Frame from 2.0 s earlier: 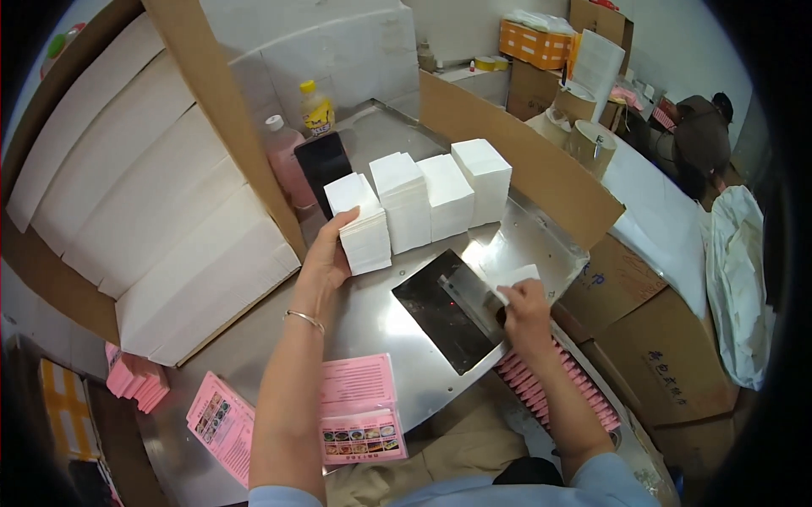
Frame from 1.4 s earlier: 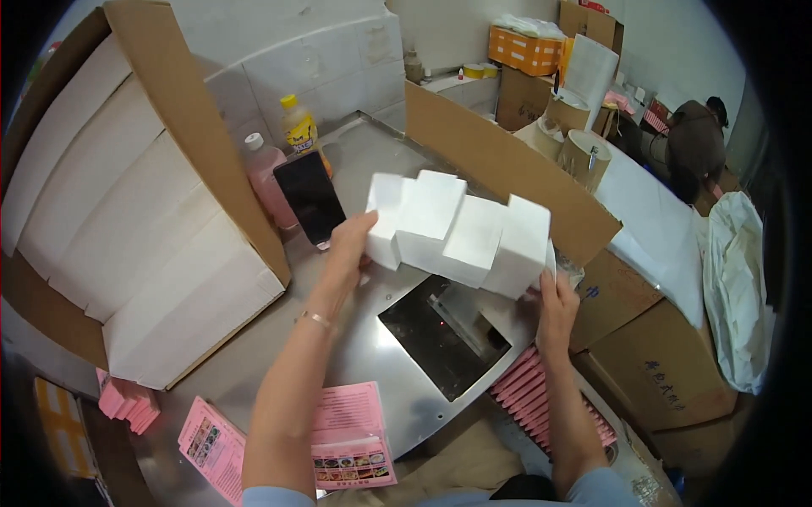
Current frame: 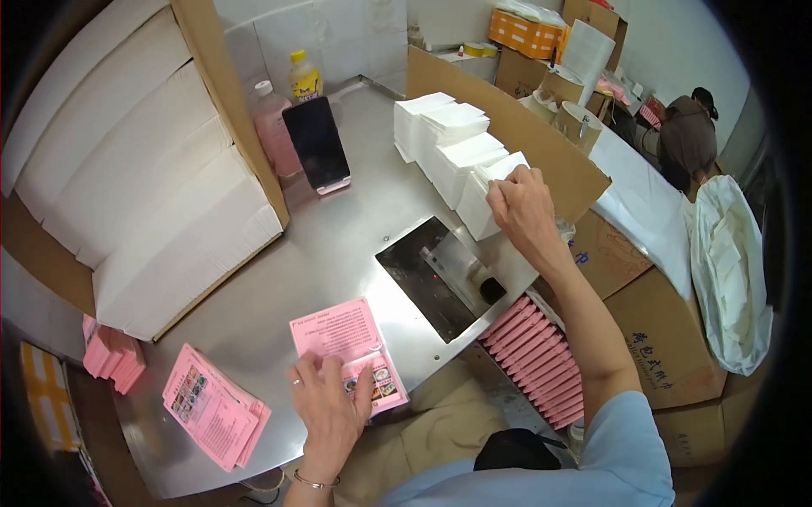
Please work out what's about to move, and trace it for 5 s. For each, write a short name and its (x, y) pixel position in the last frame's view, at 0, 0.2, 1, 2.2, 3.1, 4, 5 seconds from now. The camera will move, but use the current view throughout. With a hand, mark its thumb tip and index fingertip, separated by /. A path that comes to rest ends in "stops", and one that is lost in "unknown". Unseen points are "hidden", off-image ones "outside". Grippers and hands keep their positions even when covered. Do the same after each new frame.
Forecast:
pink printed tissue pouch: (348, 357) (357, 355) (426, 275) hidden hidden hidden hidden
pink printed tissue pouch: (213, 406) (213, 406) (213, 406) (379, 355) (377, 346) (374, 292) (482, 297)
pink printed tissue pouch: hidden hidden hidden (231, 385) (231, 385) (231, 385) (374, 338)
left hand: (364, 372)/(339, 363) (371, 365)/(350, 360) (356, 397)/(346, 372) (389, 368)/(377, 360) (399, 373)/(364, 345) (407, 373)/(386, 319) (391, 365)/(382, 356)
right hand: (491, 195)/(497, 191) (500, 196)/(501, 183) (433, 283)/(438, 283) (504, 199)/(501, 178) (490, 196)/(496, 203) (382, 314)/(375, 304) (496, 197)/(498, 193)

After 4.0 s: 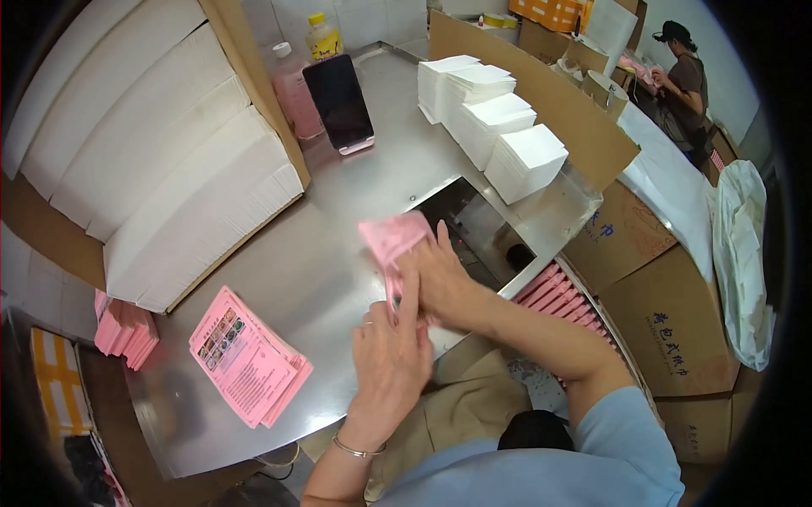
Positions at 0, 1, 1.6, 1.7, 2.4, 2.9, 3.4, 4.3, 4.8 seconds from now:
pink printed tissue pouch: (397, 256) (508, 262) hidden hidden hidden hidden hidden hidden hidden
pink printed tissue pouch: (246, 355) (398, 304) (403, 276) (388, 298) (427, 307) (427, 305) (418, 252) (505, 259) hidden
pink printed tissue pouch: hidden (249, 357) (249, 357) (249, 357) (249, 357) (249, 357) (249, 357) (398, 302) (402, 303)
left hand: (430, 342)/(410, 283) (413, 333)/(405, 323) (439, 340)/(404, 283) (432, 336)/(393, 286) (419, 338)/(414, 307) (422, 342)/(420, 306) (408, 333)/(401, 274) (417, 329)/(409, 320) (424, 328)/(414, 319)
right hand: (404, 280)/(397, 269) (520, 163)/(522, 159) (411, 303)/(402, 289) (407, 331)/(397, 320) (516, 174)/(519, 155) (523, 176)/(516, 158) (419, 255)/(415, 242) (518, 170)/(521, 163) (516, 177)/(518, 171)

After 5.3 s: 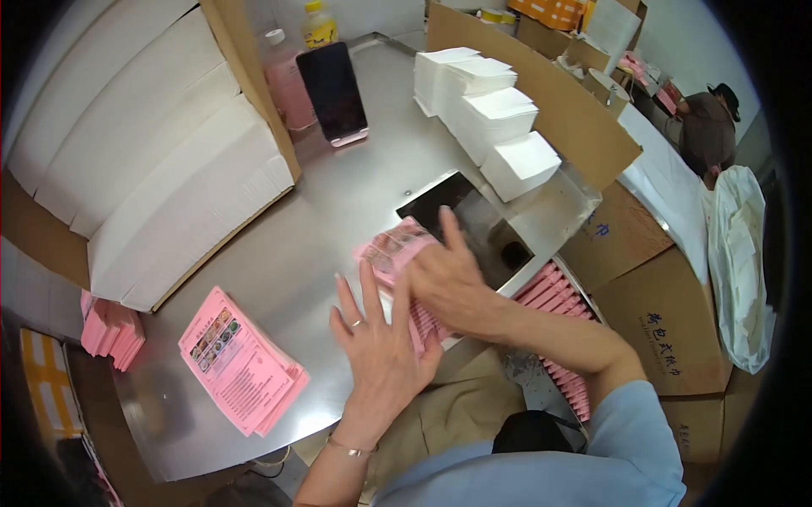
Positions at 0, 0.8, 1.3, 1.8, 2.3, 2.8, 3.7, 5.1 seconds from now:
pink printed tissue pouch: (403, 273) (417, 303) (420, 314) (454, 238) (483, 236) hidden hidden hidden
pink printed tissue pouch: (240, 360) (240, 360) (240, 360) (240, 360) (247, 332) (417, 317) (422, 314) (427, 308)
thin bundle of white tissues: hidden (519, 155) (461, 219) hidden hidden hidden hidden hidden
thin bundle of white tissues: hidden hidden hidden hidden (522, 151) (554, 121) hidden hidden
left hand: (426, 338)/(398, 288) (427, 335)/(403, 305) (416, 354)/(407, 307) (383, 371)/(388, 345) (253, 368)/(231, 345) (417, 356)/(411, 331) (420, 348)/(413, 319) (429, 333)/(407, 304)
right hand: (419, 289)/(415, 272) (514, 170)/(516, 173) (489, 244)/(467, 220) (465, 252)/(472, 249) (509, 177)/(511, 173) (558, 154)/(554, 125) (514, 190)/(511, 163) (521, 178)/(517, 160)

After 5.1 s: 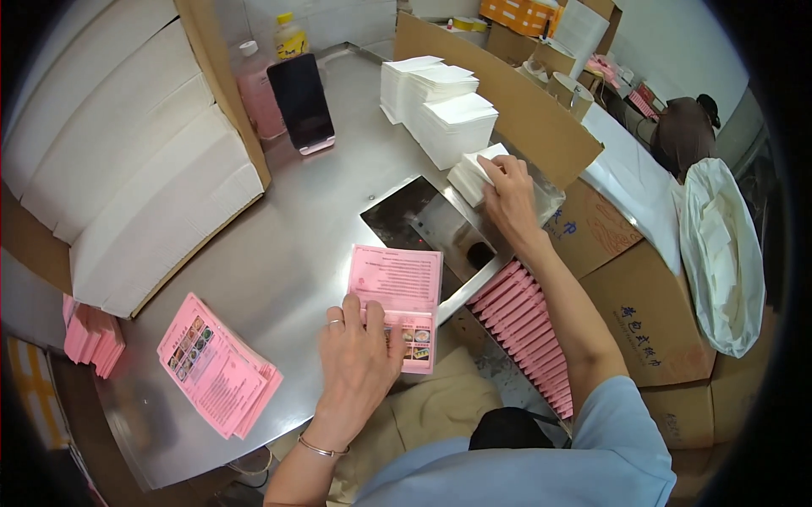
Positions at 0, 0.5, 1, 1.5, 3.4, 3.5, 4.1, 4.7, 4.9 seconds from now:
stack of white tissues: (472, 177) (472, 177) (472, 177) (472, 177) (472, 177) (472, 177) (502, 112) hidden hidden
pink printed tissue pouch: (393, 308) (384, 249) (451, 242) (451, 242) hidden hidden hidden hidden hidden
pink printed tissue pouch: (216, 364) (216, 364) (218, 362) (359, 309) (406, 246) (408, 241) (449, 239) hidden hidden
pink printed tissue pouch: hidden hidden hidden (221, 368) (221, 368) (221, 368) (215, 359) (205, 335) (312, 307)
left hand: (398, 333)/(374, 304) (375, 339)/(366, 276) (212, 391)/(204, 376) (370, 330)/(358, 322) (360, 357)/(354, 314) (358, 363)/(354, 327) (218, 383)/(214, 381) (226, 361)/(216, 360) (323, 340)/(316, 335)
right hand: (486, 179)/(481, 161) (387, 254)/(381, 239) (472, 186)/(480, 184) (474, 183)/(479, 189) (402, 254)/(403, 251) (412, 252)/(413, 250) (500, 145)/(506, 133) (441, 127)/(448, 127) (444, 131)/(451, 130)

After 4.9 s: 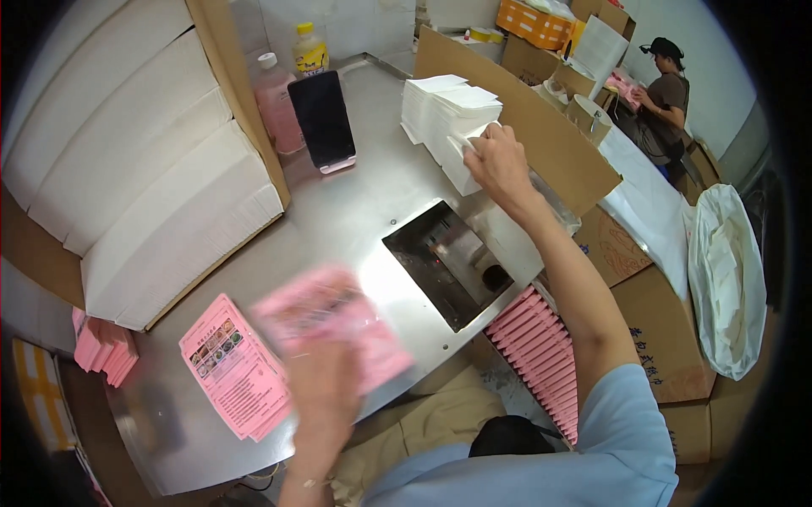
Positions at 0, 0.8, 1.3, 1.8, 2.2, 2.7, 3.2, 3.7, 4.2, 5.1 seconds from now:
stack of white tissues: (466, 162) (466, 162) (466, 162) (490, 186) (499, 195) stops
pink printed tissue pouch: (334, 330) (382, 315) (371, 326) (375, 325) (399, 322) (410, 278) (464, 259) (464, 259) hidden hidden
pink printed tissue pouch: (236, 365) (236, 365) (236, 365) (236, 365) (236, 365) (236, 365) (240, 358) (382, 315) (375, 322) (403, 337)
thin bundle of white tissues: (473, 137) (392, 334) hidden hidden hidden hidden hidden hidden hidden hidden
thin bundle of white tissues: hidden hidden hidden hidden hidden hidden (507, 170) (398, 362) (377, 332) hidden
left hand: (343, 360)/(336, 356) (403, 369)/(385, 330) (404, 352)/(370, 317) (405, 354)/(369, 328) (410, 357)/(392, 327) (389, 369)/(376, 316) (249, 395)/(236, 376) (402, 376)/(377, 326) (400, 354)/(369, 320) (403, 368)/(387, 330)
right hand: (466, 153)/(473, 151) (432, 341)/(409, 324) (456, 188)/(470, 156) (484, 188)/(493, 186) (491, 208)/(486, 183) (413, 284)/(408, 271) (491, 192)/(499, 187) (413, 370)/(394, 351) (485, 206)/(493, 188) (452, 306)/(436, 280)

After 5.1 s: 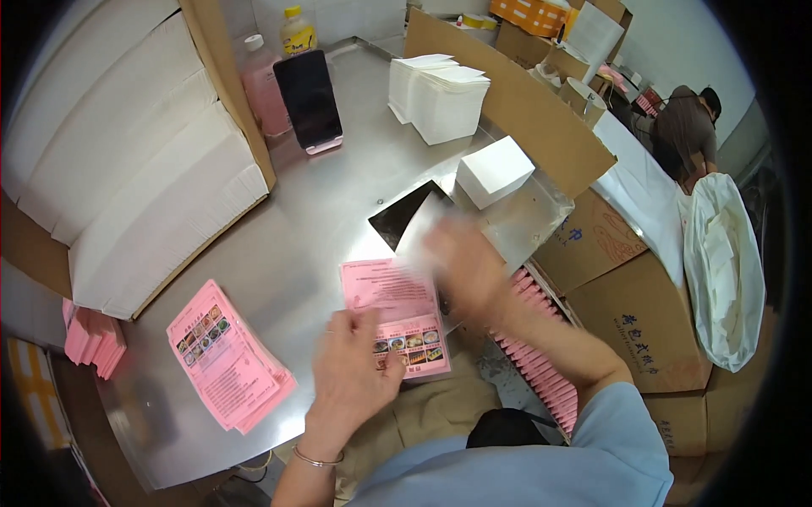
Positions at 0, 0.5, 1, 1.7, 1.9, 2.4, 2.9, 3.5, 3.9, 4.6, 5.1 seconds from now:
pink printed tissue pouch: (395, 318) (425, 246) (464, 242) hidden hidden hidden hidden hidden hidden hidden hidden
pink printed tissue pouch: (228, 355) (228, 355) (274, 327) (395, 316) (395, 296) (379, 293) (372, 301) (397, 264) (462, 238) hidden hidden
pink printed tissue pouch: hidden hidden hidden (236, 353) (236, 353) (236, 353) (236, 353) (236, 353) (235, 344) (389, 315) (350, 312)
thin bundle of white tissues: hidden hidden (498, 152) (435, 221) hidden hidden hidden hidden hidden hidden hidden
left hand: (394, 351)/(378, 310) (356, 376)/(358, 346) (287, 363)/(270, 334) (406, 358)/(389, 321) (406, 353)/(379, 296) (387, 336)/(370, 301) (397, 333)/(363, 295) (380, 355)/(361, 299) (239, 387)/(230, 375) (397, 348)/(392, 326) (390, 343)/(358, 295)
right hand: (446, 286)/(429, 259) (444, 260)/(443, 255) (487, 175)/(491, 168) (458, 261)/(445, 234) (408, 321)/(394, 305) (486, 188)/(490, 174) (492, 179)/(492, 174) (404, 264)/(402, 250) (478, 184)/(489, 172) (489, 186)/(486, 166) (385, 319)/(376, 308)

